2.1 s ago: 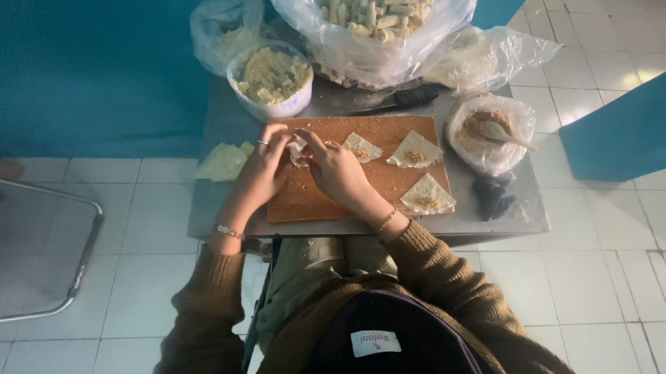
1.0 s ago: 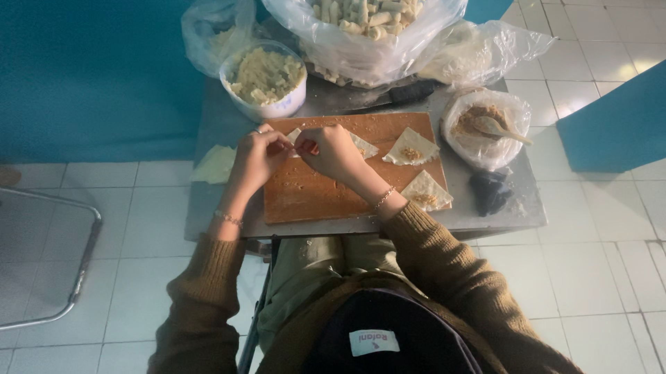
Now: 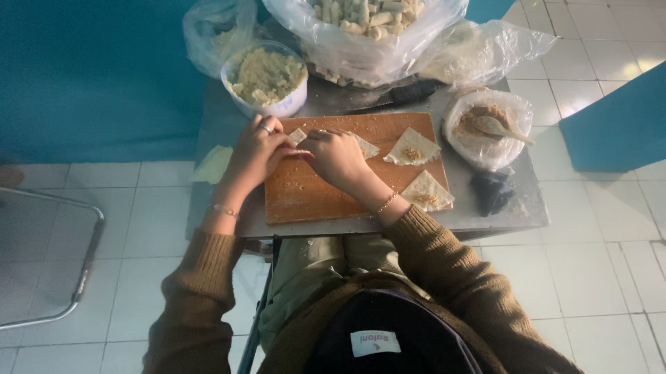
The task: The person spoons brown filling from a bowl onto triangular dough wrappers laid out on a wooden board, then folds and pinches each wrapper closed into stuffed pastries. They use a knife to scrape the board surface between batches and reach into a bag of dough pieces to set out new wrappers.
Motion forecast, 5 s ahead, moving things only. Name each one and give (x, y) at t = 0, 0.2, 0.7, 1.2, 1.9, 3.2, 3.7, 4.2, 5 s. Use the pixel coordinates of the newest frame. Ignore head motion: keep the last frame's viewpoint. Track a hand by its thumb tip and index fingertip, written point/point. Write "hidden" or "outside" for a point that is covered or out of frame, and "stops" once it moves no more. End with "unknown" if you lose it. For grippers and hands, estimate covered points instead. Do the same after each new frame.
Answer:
filled triangular dough wrapper: (297, 141) (295, 139) (295, 137) (299, 139) (296, 134) (298, 119) hidden hidden hidden
left hand: (293, 151)/(289, 147) (290, 149)/(287, 144) (289, 148)/(287, 141) (293, 150)/(291, 144) (294, 145)/(291, 143) (278, 138)/(284, 109) (329, 147)/(319, 143) (331, 150)/(331, 149) (339, 160)/(351, 131)
right hand: (299, 155)/(303, 149) (298, 158)/(301, 149) (298, 152)/(298, 148) (299, 149)/(302, 136) (303, 150)/(297, 139) (307, 125)/(299, 116) (363, 81)/(365, 61) (368, 151)/(371, 147) (364, 155)/(358, 123)

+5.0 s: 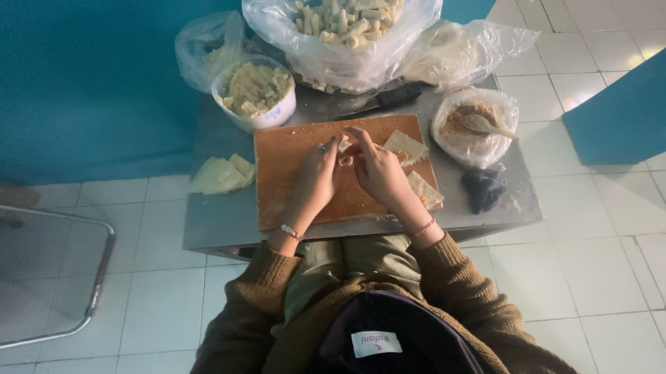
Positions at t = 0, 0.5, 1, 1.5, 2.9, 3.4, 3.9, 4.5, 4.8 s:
filled triangular dough wrapper: (346, 154) (343, 149) (341, 145) (342, 147) (338, 144) (336, 137) (336, 132) hidden hidden
left hand: (333, 165)/(343, 136) (340, 157)/(337, 153) (340, 151)/(336, 148) (343, 157)/(342, 150) (342, 145)/(334, 144) (325, 141)/(326, 141) (322, 142)/(325, 123) (372, 186)/(369, 180) (391, 203)/(375, 193)
right hand: (357, 159)/(349, 127) (353, 167)/(351, 125) (350, 154)/(348, 146) (349, 161)/(348, 153) (345, 146)/(344, 141) (350, 140)/(338, 135) (341, 137)/(335, 129) (406, 61)/(408, 23) (439, 186)/(441, 176)

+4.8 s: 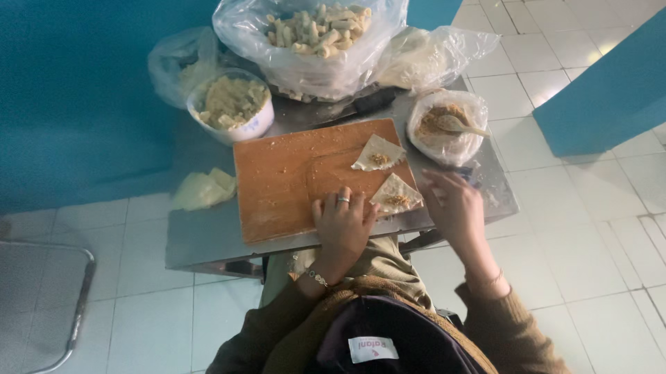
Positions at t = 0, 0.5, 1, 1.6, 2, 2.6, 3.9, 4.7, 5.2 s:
filled triangular dough wrapper: (395, 196) (401, 193) (400, 185) (398, 189) (398, 183) (398, 179) (400, 178) (395, 168) (363, 105)
left hand: (375, 206)/(359, 197) (381, 201)/(378, 197) (401, 205)/(406, 180) (390, 213)/(391, 197) (395, 203)/(393, 198) (388, 202)/(391, 190) (381, 194)/(390, 182) (359, 173)/(359, 154) (361, 166)/(354, 161)
right hand: (420, 186)/(422, 176) (416, 200)/(421, 195) (408, 196)/(408, 184) (413, 210)/(409, 181) (410, 204)/(407, 187) (405, 199)/(402, 195) (398, 195)/(400, 184) (395, 178)/(391, 165) (375, 94)/(370, 94)

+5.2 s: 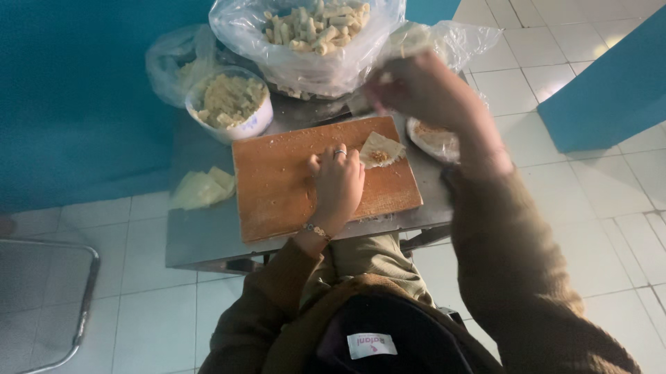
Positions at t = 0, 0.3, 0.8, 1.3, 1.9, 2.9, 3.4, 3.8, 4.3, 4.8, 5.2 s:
left hand: (362, 164)/(354, 158) (369, 163)/(362, 163) (369, 167)/(365, 147) (364, 154)/(365, 139) (385, 159)/(387, 138) (376, 166)/(386, 138) (377, 163)/(386, 138) (377, 159)/(383, 137) (375, 153)/(383, 141) (385, 150)/(377, 138) (374, 149)/(375, 148)
right hand: (375, 91)/(369, 91) (369, 83)/(362, 47) (398, 141)/(399, 131) (401, 150)/(401, 140) (395, 150)/(408, 116) (405, 156)/(400, 116) (394, 165)/(395, 119) (390, 159)/(383, 127) (402, 167)/(389, 123) (393, 150)/(388, 142) (390, 151)/(383, 145)

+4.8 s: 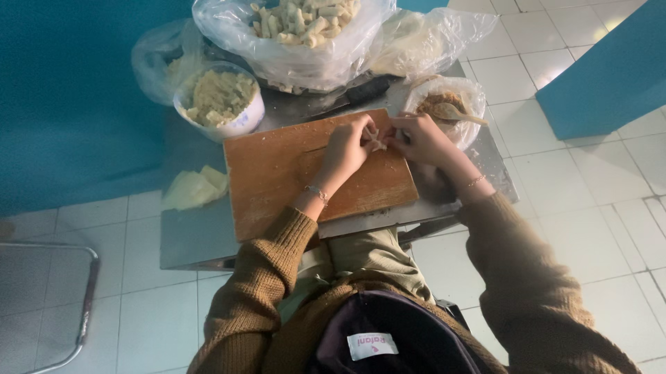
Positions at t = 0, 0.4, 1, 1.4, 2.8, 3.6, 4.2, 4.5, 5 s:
filled triangular dough wrapper: (375, 139) (375, 138) (374, 137) (373, 135) (370, 132) (363, 127) (365, 121) (360, 113) hidden
left hand: (381, 143)/(373, 131) (369, 143)/(370, 141) (373, 145)/(374, 141) (373, 136)/(364, 138) (359, 130)/(361, 132) (354, 120)/(356, 120) (353, 123)/(355, 122) (353, 113)/(349, 117) (324, 24)/outside
right hand: (389, 143)/(383, 135) (386, 144)/(378, 138) (388, 149)/(383, 140) (386, 137)/(380, 131) (379, 134)/(376, 130) (370, 125)/(366, 120) (383, 130)/(362, 114) (402, 121)/(389, 103) (447, 187)/(444, 167)

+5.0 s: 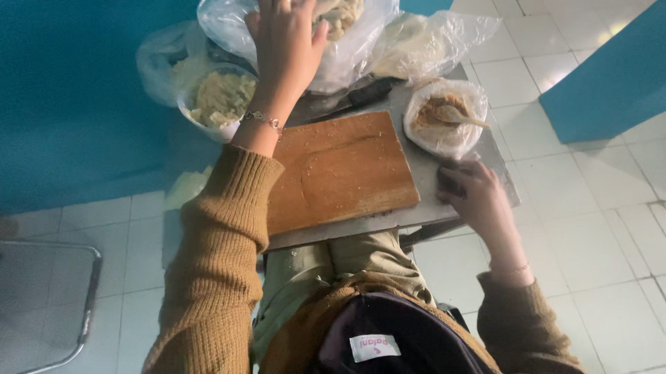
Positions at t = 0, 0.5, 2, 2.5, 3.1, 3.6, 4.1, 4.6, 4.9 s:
dark cloth: (454, 179) (255, 199) (311, 103) (392, 110) (351, 185) (447, 181) stops
black-handled knife: (353, 98) (353, 98) (353, 98) (353, 98) (353, 98) (353, 98) (357, 93) (300, 153) (284, 165)
left hand: (327, 27)/outside (214, 152)/(207, 136) (280, 203)/(277, 183) (283, 204)/(277, 182) (281, 206)/(275, 184) (417, 250)/(433, 213) (274, 191)/(271, 173) (273, 198)/(256, 176) (273, 197)/(255, 175)
right hand: (449, 189)/(446, 169) (269, 213)/(255, 202) (323, 126)/(309, 114) (389, 122)/(373, 110) (376, 185)/(360, 168) (409, 116)/(398, 107) (363, 104)/(350, 88) (318, 169)/(309, 151) (306, 179)/(299, 163)

